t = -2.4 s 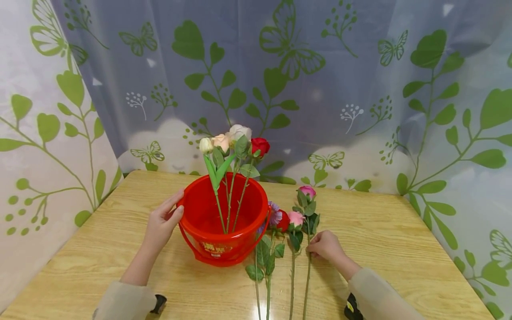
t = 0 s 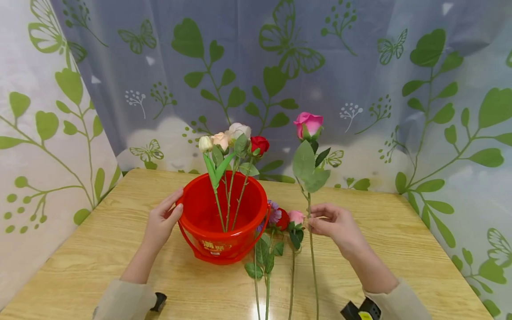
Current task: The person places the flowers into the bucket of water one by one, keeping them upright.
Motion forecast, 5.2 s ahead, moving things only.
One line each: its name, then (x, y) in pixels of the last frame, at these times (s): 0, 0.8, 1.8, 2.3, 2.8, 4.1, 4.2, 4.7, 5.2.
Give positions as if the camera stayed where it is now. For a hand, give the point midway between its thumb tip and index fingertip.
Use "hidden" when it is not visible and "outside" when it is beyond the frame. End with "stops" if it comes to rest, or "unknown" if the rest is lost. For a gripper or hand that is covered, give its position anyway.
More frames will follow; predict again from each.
magenta rose: (309, 194) (313, 150) (366, 119) (310, 143) (287, 155) (272, 166) stops
right hand: (306, 213) (305, 175) (334, 139) (292, 160) (273, 172) (264, 179) stops

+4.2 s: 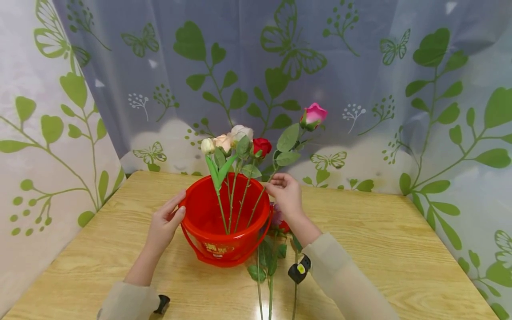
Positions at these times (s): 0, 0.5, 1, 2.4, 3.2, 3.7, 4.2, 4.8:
magenta rose: (274, 168) (274, 168) (272, 167) (263, 165) stops
right hand: (267, 180) (267, 180) (267, 179) (280, 202) (293, 228) (296, 240) (297, 254) (297, 262)

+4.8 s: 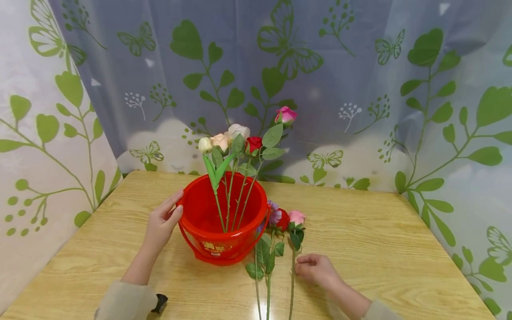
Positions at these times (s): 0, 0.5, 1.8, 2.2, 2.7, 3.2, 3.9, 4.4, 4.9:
light pink rose: (294, 259) (294, 259) (297, 255) (301, 248) (307, 233) (310, 213) (305, 178) (306, 161) (301, 154)
right hand: (295, 260) (293, 261) (293, 254) (295, 249) (301, 235) (302, 214) (298, 186) (298, 166) (293, 159)

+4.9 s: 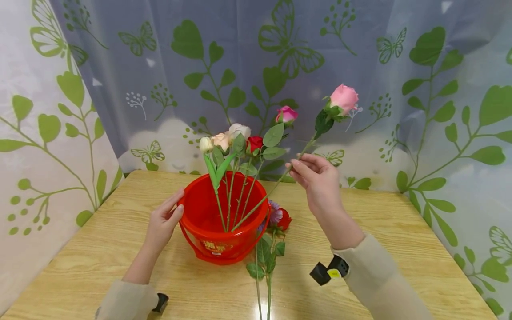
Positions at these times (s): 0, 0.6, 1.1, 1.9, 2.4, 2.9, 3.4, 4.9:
light pink rose: (302, 154) (266, 165) (250, 169) (232, 179) (227, 182) (224, 184) (219, 184) (198, 185)
right hand: (294, 159) (264, 169) (247, 179) (233, 189) (230, 194) (226, 195) (224, 197) (252, 201)

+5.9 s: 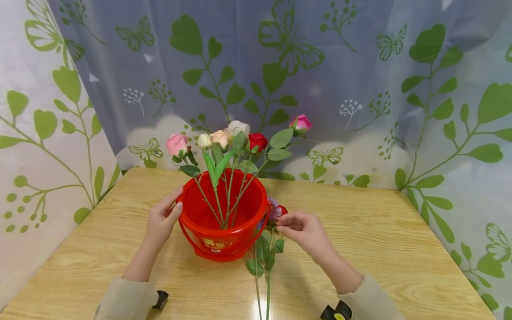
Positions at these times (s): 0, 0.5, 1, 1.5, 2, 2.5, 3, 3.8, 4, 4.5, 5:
large open red rose: (270, 253) (270, 253) (270, 253) (270, 253) (270, 253) (270, 254) (269, 253) (274, 249) (276, 248) (284, 243) (291, 234)
right hand: (276, 223) (277, 242) (278, 254) (274, 262) (270, 263) (269, 262) (267, 260) (272, 258) (274, 257) (280, 252) (287, 244)

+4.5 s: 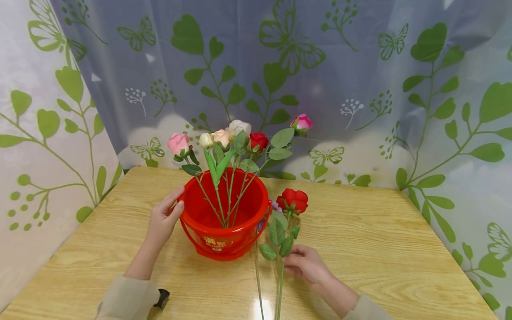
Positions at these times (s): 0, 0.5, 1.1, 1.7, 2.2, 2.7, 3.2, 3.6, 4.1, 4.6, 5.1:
large open red rose: (285, 242) (292, 233) (302, 220) (308, 196) (304, 174) (302, 154) (298, 144) (284, 148) (271, 163) (264, 175) (256, 179)
right hand: (281, 251) (288, 244) (296, 229) (300, 207) (296, 187) (295, 167) (290, 153) (279, 156) (266, 173) (258, 185) (255, 191)

